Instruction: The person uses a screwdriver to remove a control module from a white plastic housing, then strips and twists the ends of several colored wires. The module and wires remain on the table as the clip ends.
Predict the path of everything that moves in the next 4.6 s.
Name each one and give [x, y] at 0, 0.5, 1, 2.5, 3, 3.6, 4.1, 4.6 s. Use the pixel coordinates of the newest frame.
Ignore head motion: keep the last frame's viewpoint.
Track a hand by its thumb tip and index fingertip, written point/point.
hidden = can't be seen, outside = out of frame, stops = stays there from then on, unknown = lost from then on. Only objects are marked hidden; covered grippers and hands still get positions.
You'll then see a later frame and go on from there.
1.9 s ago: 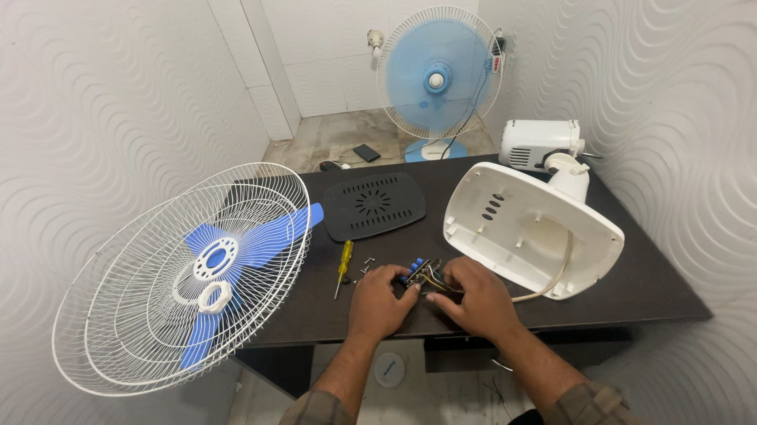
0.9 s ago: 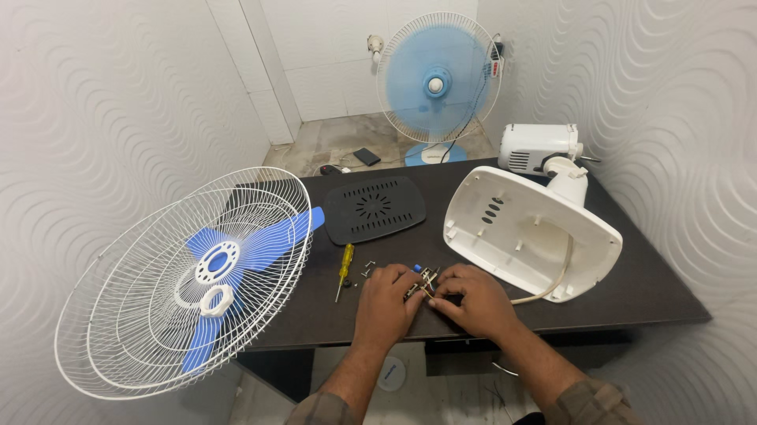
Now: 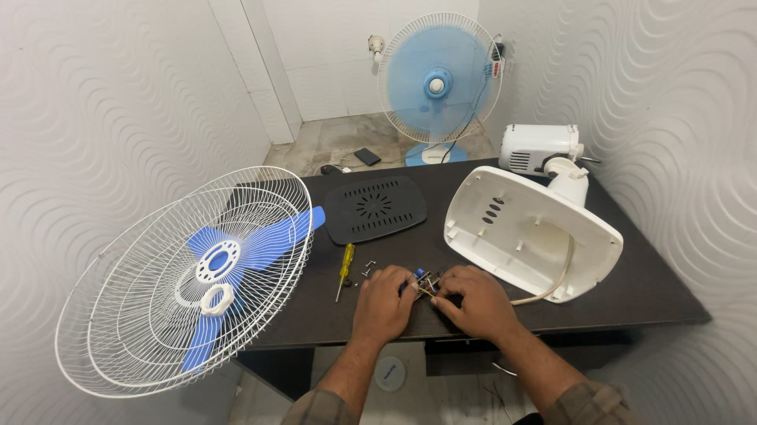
left hand: [415, 285]/[412, 282] [419, 286]/[414, 280] [423, 289]/[417, 284] [410, 280]/[409, 282] [418, 300]/[413, 285] [411, 292]/[410, 276] [423, 298]/[418, 275] [422, 303]/[421, 285]
right hand: [435, 302]/[445, 298] [438, 299]/[448, 297] [440, 298]/[449, 298] [435, 304]/[439, 298] [439, 302]/[441, 296] [446, 306]/[449, 304] [445, 292]/[446, 271] [445, 287]/[446, 271]

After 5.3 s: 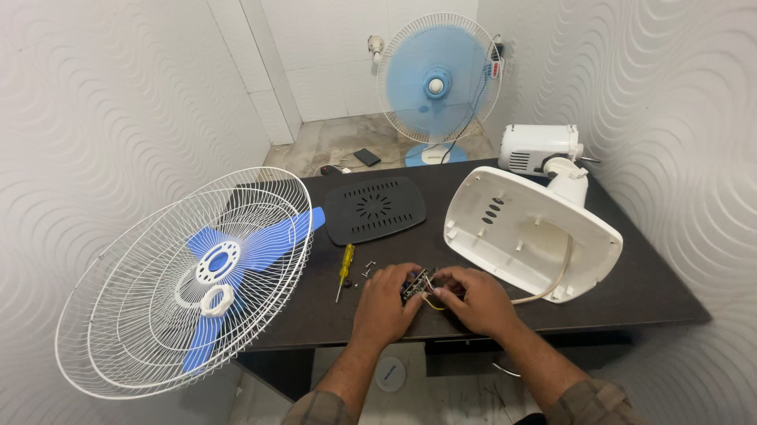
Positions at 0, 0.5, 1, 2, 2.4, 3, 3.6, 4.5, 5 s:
left hand: [424, 296]/[418, 274] [419, 292]/[418, 282] [429, 298]/[421, 284] [420, 290]/[416, 284] [418, 288]/[416, 281] [422, 290]/[416, 282] [427, 293]/[421, 280] [418, 286]/[418, 285] [415, 280]/[416, 283]
right hand: [438, 292]/[438, 278] [438, 294]/[443, 295] [439, 293]/[446, 297] [437, 298]/[443, 294] [441, 303]/[450, 297] [436, 287]/[441, 292] [433, 298]/[441, 301] [436, 299]/[441, 301] [441, 299]/[447, 303]

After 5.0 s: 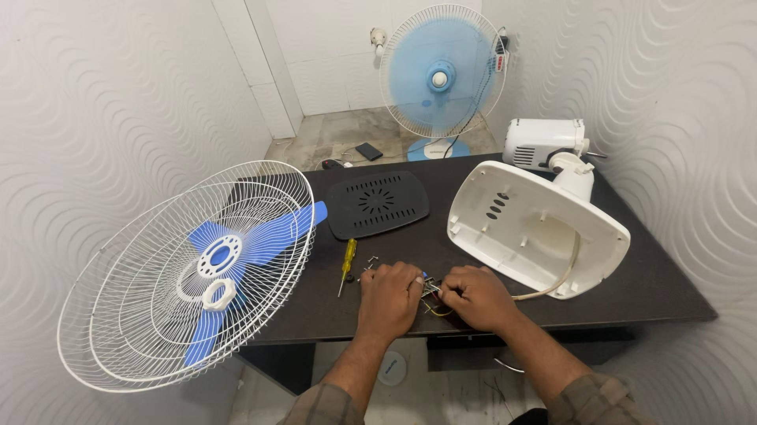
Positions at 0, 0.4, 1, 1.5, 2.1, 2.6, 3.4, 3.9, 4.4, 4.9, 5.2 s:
switch module with blue buttons: [425, 279] [420, 275] [417, 262] [407, 251] stops
sleeved bundle of colored wires: [435, 299] [435, 296] [438, 288] [443, 288] [443, 284] [440, 283] [436, 279] [445, 270] [440, 271] [445, 265] [441, 262]
left hand: [418, 277]/[419, 280] [415, 274]/[411, 273] [437, 303]/[425, 273] [415, 284]/[410, 262] [407, 291]/[412, 280] [424, 297]/[414, 255] [421, 279]/[413, 281] [419, 281]/[411, 275] [411, 279]/[408, 273] [402, 280]/[398, 253] [406, 280]/[396, 246]
right hand: [444, 295]/[450, 300] [442, 294]/[449, 298] [444, 284]/[443, 280] [459, 294]/[444, 269] [462, 286]/[452, 267] [456, 288]/[451, 270] [444, 287]/[447, 277] [462, 267]/[466, 264] [455, 275]/[459, 272] [476, 287]/[474, 254] [464, 280]/[457, 268]

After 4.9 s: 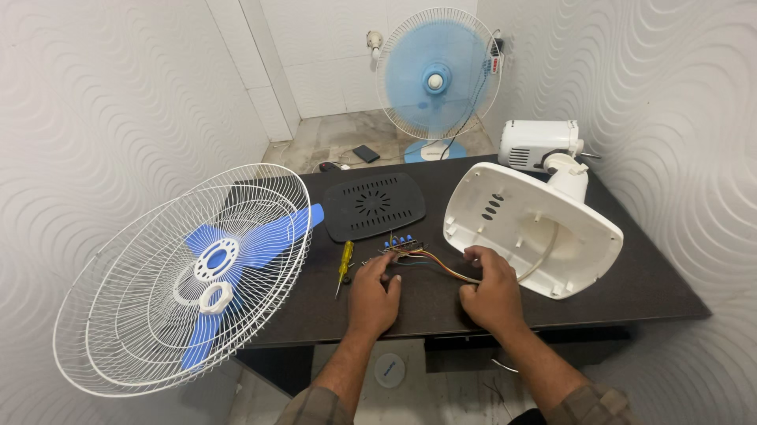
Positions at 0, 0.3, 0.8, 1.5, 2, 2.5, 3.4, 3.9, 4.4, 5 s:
left hand: [399, 280]/[394, 253] [402, 280]/[392, 246] [411, 283]/[403, 268] [404, 278]/[397, 259] [402, 282]/[389, 248] [404, 285]/[401, 268] [412, 275]/[403, 282] [402, 271]/[400, 274] stops
right hand: [472, 286]/[470, 253] [460, 279]/[453, 267] [449, 283]/[448, 279] [449, 281]/[454, 277] [458, 270]/[461, 260] [462, 270]/[470, 267] [459, 266]/[463, 267] [448, 273]/[448, 271] [452, 273]/[455, 275] [448, 278]/[446, 272]

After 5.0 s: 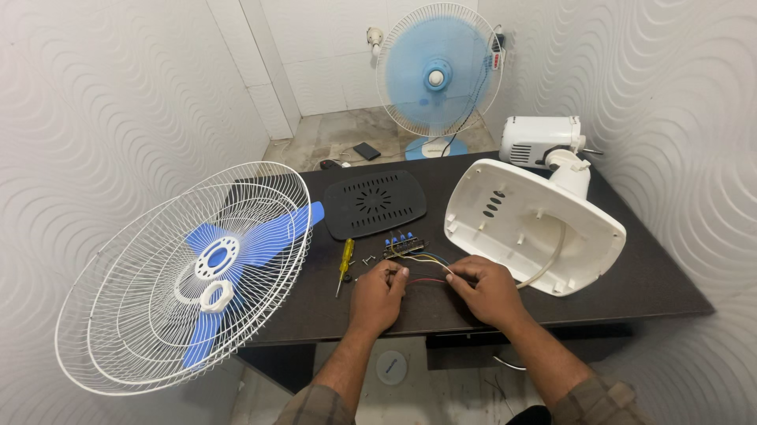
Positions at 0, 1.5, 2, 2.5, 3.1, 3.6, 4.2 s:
left hand: [406, 270]/[402, 274] [396, 263]/[400, 278] [391, 259]/[391, 269] [400, 266]/[394, 267] [401, 283]/[397, 260] [413, 296]/[419, 279] [418, 286]/[409, 253]
right hand: [450, 276]/[448, 270] [451, 282]/[446, 264] [465, 276]/[455, 251] [468, 276]/[452, 254] [459, 276]/[459, 268] [434, 298]/[429, 282] [437, 294]/[442, 290]

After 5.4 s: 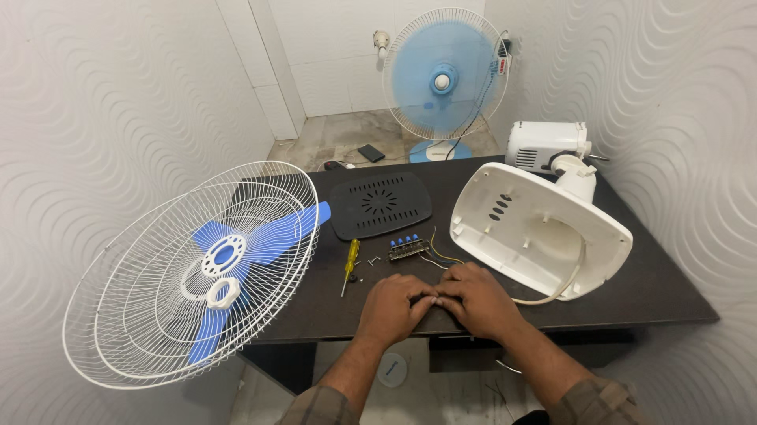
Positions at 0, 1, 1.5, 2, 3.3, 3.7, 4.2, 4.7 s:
left hand: [432, 298]/[432, 295] [434, 298]/[427, 289] [424, 286]/[417, 297] [428, 291]/[415, 290] [435, 299]/[425, 290] [424, 283]/[415, 297] [436, 298]/[425, 289] [426, 287]/[418, 300]

